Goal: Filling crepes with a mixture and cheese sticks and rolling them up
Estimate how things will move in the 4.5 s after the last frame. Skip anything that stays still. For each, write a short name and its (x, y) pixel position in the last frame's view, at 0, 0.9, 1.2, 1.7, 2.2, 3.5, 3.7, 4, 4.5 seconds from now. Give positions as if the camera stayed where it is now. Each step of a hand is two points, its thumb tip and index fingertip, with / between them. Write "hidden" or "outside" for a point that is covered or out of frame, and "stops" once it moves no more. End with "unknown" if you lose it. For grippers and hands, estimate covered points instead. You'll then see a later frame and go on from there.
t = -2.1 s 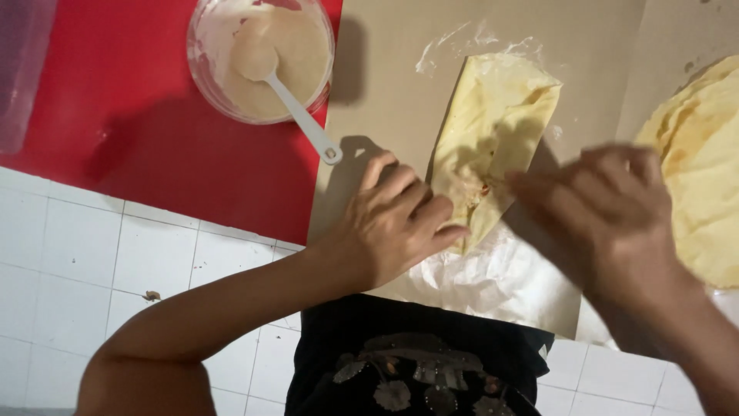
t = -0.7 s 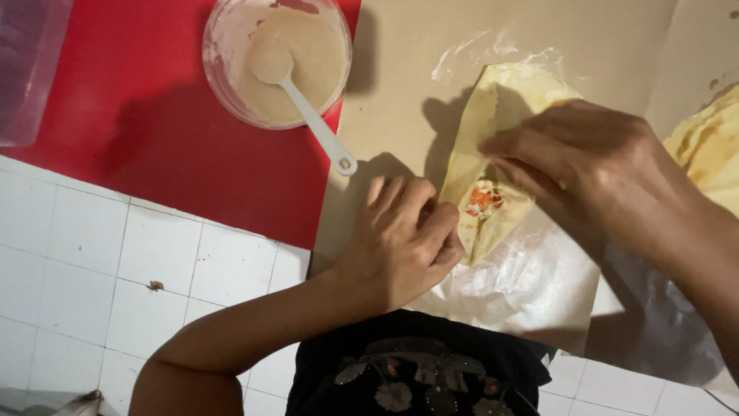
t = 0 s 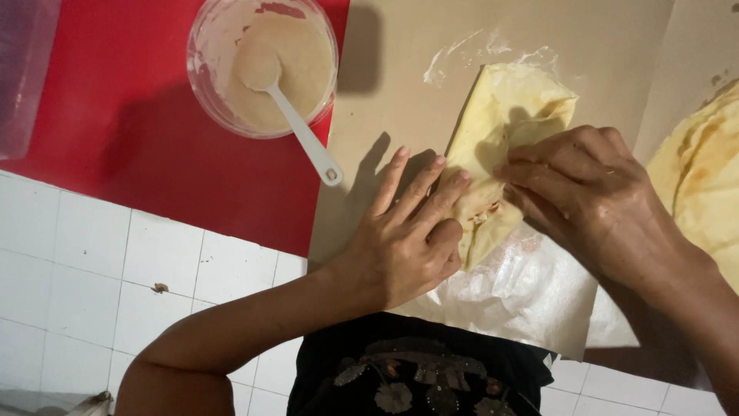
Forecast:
filled yellow crepe: (500, 156) (502, 158) (500, 159) (504, 157) (497, 166) stops
left hand: (458, 235)/(443, 234) (493, 258)/(487, 195) (509, 260)/(508, 195) (521, 256)/(515, 195) (508, 196)/(508, 154) (525, 165)/(509, 165) (516, 162)/(509, 149) (506, 161)/(515, 123) (546, 208)/(549, 148)
right hand: (514, 195)/(509, 169) (562, 151)/(547, 128) (534, 143)/(526, 116) (525, 115)/(534, 105) (543, 136)/(542, 109) (542, 130)/(552, 117) (535, 117)/(546, 106) (530, 110)/(555, 96) (560, 130)/(560, 99)

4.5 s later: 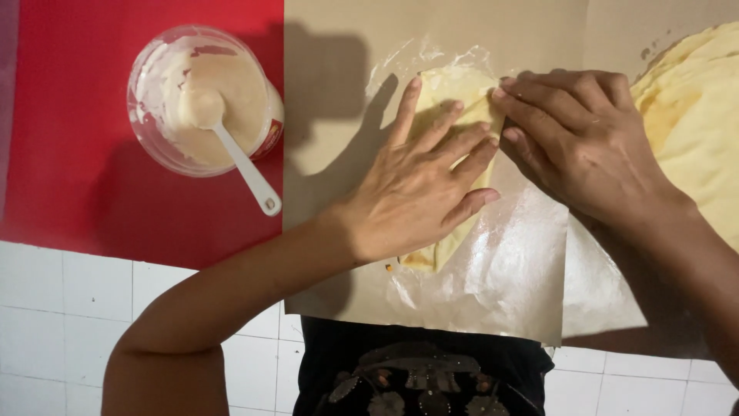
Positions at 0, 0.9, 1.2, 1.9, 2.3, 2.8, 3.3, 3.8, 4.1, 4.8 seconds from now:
filled yellow crepe: (450, 164) (452, 165) (452, 167) (454, 172) (456, 157) (462, 153) (462, 153) (462, 151) (462, 149) (463, 140)
left hand: (499, 198)/(496, 139) (461, 203)/(464, 150) (434, 193)/(453, 159) (408, 245)/(402, 257) (425, 245)/(414, 223) (438, 200)/(427, 195) (440, 196)/(443, 186) (432, 225)/(436, 185) (438, 215)/(434, 181) (439, 204)/(435, 169)
right hand: (503, 121)/(495, 92) (504, 122)/(491, 66) (500, 147)/(475, 92) (458, 258)/(430, 259) (468, 234)/(473, 236) (483, 195)/(492, 195) (477, 207)/(473, 196) (449, 231)/(458, 199) (462, 233)/(466, 185) (468, 209)/(468, 179)

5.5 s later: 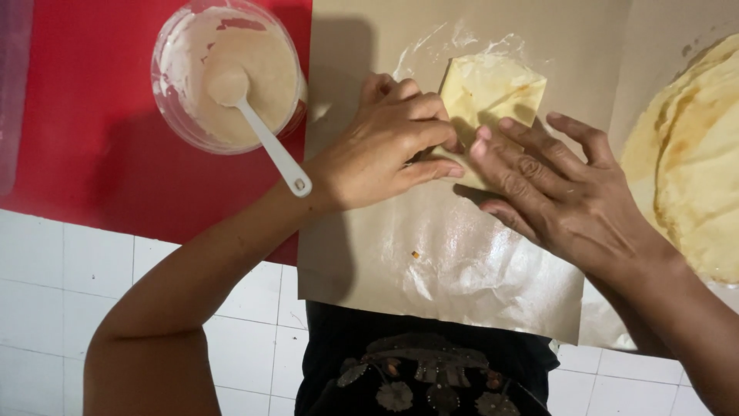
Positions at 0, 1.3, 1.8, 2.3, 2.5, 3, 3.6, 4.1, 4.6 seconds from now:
filled yellow crepe: (487, 122) (487, 118) (489, 119) (491, 116) (489, 114) (487, 114) (489, 99) (492, 96) (493, 91)
left hand: (459, 179)/(452, 151) (453, 177)/(460, 137) (460, 176)/(472, 134) (462, 159)/(467, 128) (463, 148)/(465, 120) (456, 153)/(458, 117) (468, 111)/(462, 87) (461, 122)/(464, 73) (460, 103)/(467, 65)
right hand: (479, 197)/(472, 149) (486, 183)/(483, 155) (488, 195)/(493, 143) (489, 182)/(500, 135) (498, 173)/(512, 116) (499, 173)/(522, 126) (506, 133)/(523, 106) (499, 142)/(529, 77) (499, 130)/(522, 74)

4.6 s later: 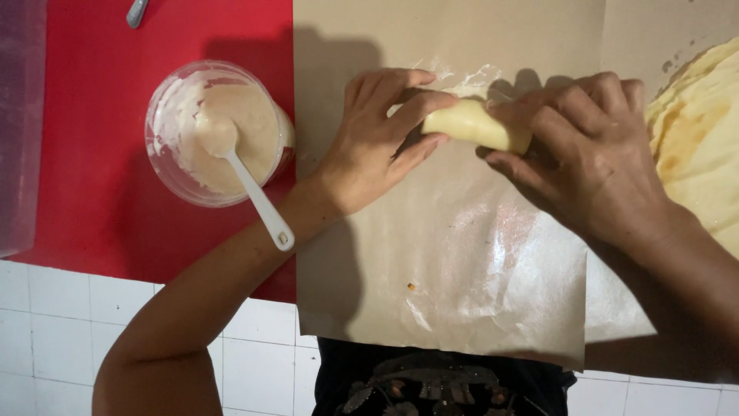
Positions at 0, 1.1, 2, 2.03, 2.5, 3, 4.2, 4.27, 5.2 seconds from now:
filled yellow crepe: (476, 124) (476, 77) (528, 123) (526, 129) (540, 145) (542, 124) (503, 114) (491, 119) (492, 133)
left hand: (445, 136)/(447, 102) (449, 135)/(455, 121) (543, 124)/(530, 110) (542, 129)/(529, 112) (543, 172)/(520, 139) (535, 211)/(508, 157) (491, 111)/(486, 77) (478, 108)/(478, 89) (491, 126)/(482, 104)
right hand: (485, 160)/(503, 105) (494, 105)/(486, 41) (534, 97)/(483, 92) (531, 101)/(483, 95) (556, 142)/(520, 107) (564, 127)/(542, 66) (480, 126)/(514, 77) (472, 138)/(503, 88) (478, 186)/(508, 107)

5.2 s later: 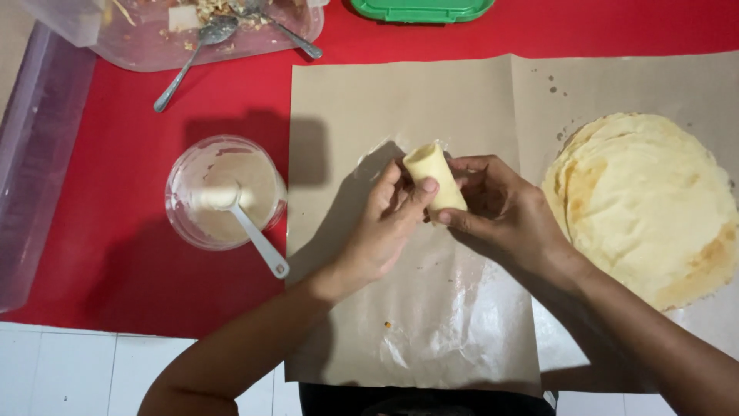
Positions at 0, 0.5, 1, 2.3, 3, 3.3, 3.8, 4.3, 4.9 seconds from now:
filled yellow crepe: (435, 185) (441, 226) (436, 229) (445, 233) (440, 221) (439, 224) (438, 233) (442, 235) hidden
left hand: (433, 180)/(428, 165) (433, 241)/(434, 211) (429, 235)/(436, 215) (433, 229)/(432, 220) (436, 175)/(431, 169) (423, 192)/(427, 178) (421, 291)/(421, 265) (423, 294)/(421, 269) unknown
right hand: (428, 224)/(445, 166) (454, 247)/(458, 216) (438, 236)/(459, 227) (460, 225)/(452, 216) (474, 175)/(470, 165) (447, 263)/(456, 220) (444, 297)/(446, 271) (482, 230)/(478, 209) outside

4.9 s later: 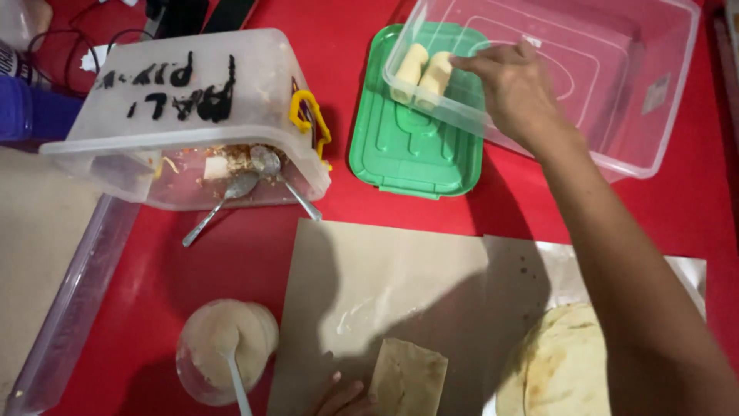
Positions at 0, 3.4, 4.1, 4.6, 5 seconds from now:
right hand: (483, 71)/(457, 62) outside outside outside outside/(415, 409)

